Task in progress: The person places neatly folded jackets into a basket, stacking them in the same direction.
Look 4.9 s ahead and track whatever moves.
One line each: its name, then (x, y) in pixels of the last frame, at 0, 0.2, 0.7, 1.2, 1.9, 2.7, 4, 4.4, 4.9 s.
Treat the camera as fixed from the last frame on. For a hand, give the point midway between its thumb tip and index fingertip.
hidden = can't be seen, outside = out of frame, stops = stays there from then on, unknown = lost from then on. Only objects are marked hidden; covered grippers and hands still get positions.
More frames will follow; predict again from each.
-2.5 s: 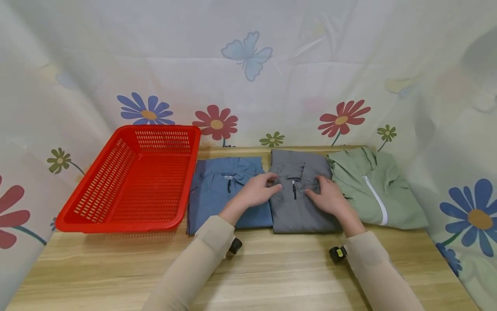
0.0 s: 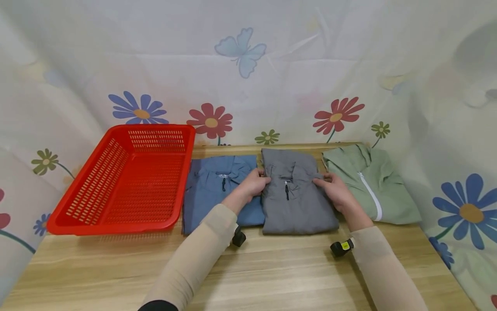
folded gray jacket: (296, 191) (296, 191) (295, 192) (297, 192) (295, 189) (267, 186) (208, 180) (192, 180) (167, 176)
left hand: (263, 174) (263, 174) (263, 174) (262, 170) (257, 167) (230, 162) (178, 155) (164, 156) (145, 152)
right hand: (311, 176) (309, 177) (308, 179) (311, 176) (310, 171) (285, 164) (234, 158) (219, 156) (198, 152)

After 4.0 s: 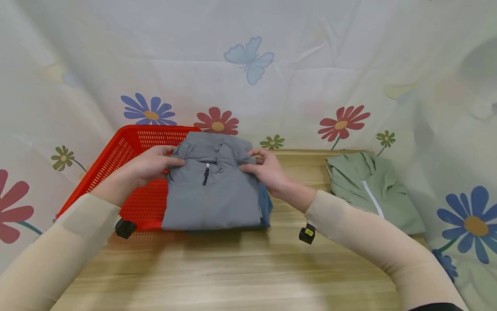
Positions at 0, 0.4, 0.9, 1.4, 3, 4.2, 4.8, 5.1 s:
folded gray jacket: (213, 181) (204, 180) (180, 176) (166, 173) (160, 182) (164, 184) stops
folded blue jacket: (264, 206) (264, 206) (264, 206) (264, 206) (264, 206) (264, 206) (231, 195) (232, 195)
left hand: (185, 157) (172, 157) (153, 152) (135, 152) unknown
right hand: (239, 161) (224, 158) (204, 154) (188, 154) (189, 162) (206, 167) (222, 183) (227, 186)

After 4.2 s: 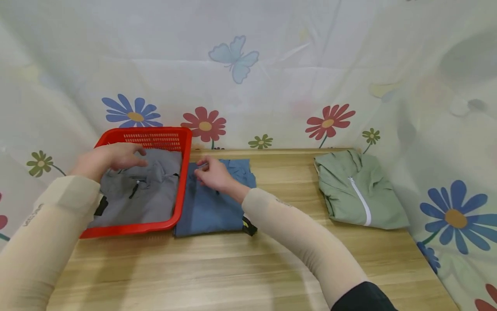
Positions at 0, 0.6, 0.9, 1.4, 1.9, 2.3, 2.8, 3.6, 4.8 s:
folded blue jacket: (216, 198) (217, 196) (219, 196) (232, 197) (242, 200) (251, 203) (256, 204) stops
left hand: (147, 161) (176, 163) (187, 164) (206, 170) (226, 185) (233, 195) (231, 192) (215, 186) (217, 187)
right hand: (193, 169) (210, 184) (216, 187) (228, 188) (237, 191) (246, 193) (252, 192) (290, 185) (279, 190)

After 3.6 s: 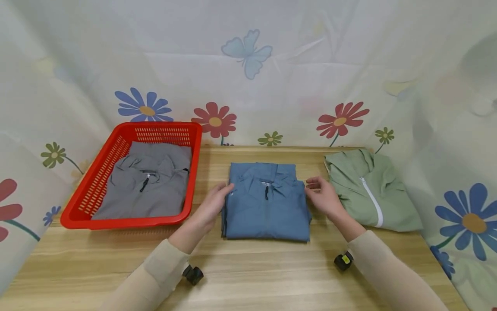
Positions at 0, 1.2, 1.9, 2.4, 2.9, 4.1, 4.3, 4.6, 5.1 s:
folded blue jacket: (266, 201) (265, 201) (267, 203) (271, 205) (267, 198) (241, 181) (234, 179) (225, 176) (210, 174)
left hand: (225, 183) (226, 184) (230, 186) (235, 187) (230, 178) (197, 161) (192, 160) (184, 157) (170, 156)
right hand: (300, 183) (289, 189) (291, 190) (292, 186) (290, 179) (270, 157) (265, 155) (257, 150) (241, 149)

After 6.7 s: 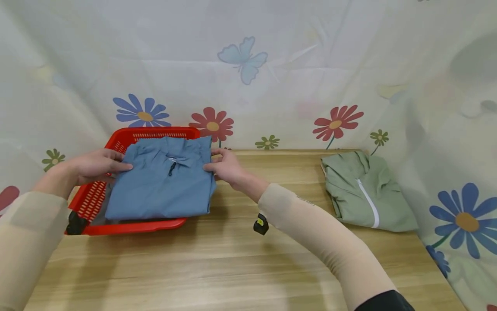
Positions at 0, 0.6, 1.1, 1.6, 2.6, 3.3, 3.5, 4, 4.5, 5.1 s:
folded blue jacket: (165, 177) (144, 185) stops
folded green jacket with white zipper: (367, 192) (367, 192) (367, 192) (367, 192) (367, 192) (367, 192) (367, 192) (365, 191) (359, 190) (335, 189)
left hand: (131, 163) (114, 171) unknown
right hand: (202, 159) (197, 167) (218, 180) (251, 186) (289, 185) (341, 167) (351, 168) (358, 177) (348, 179) (325, 178)

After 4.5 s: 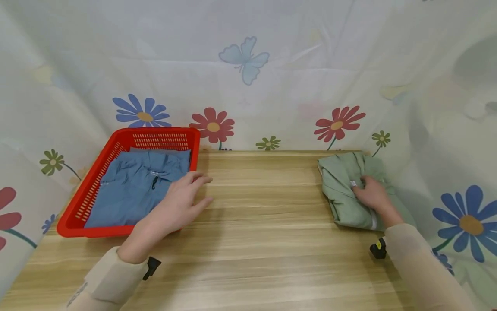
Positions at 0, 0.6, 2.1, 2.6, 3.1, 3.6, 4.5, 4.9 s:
folded green jacket with white zipper: (362, 192) (337, 190) (292, 194) (274, 195) stops
left hand: (209, 188) (229, 197) (244, 197) (236, 188) (233, 186) (237, 182) (234, 183) (239, 186)
right hand: (350, 180) (326, 179) (286, 184) (279, 184) (302, 188) stops

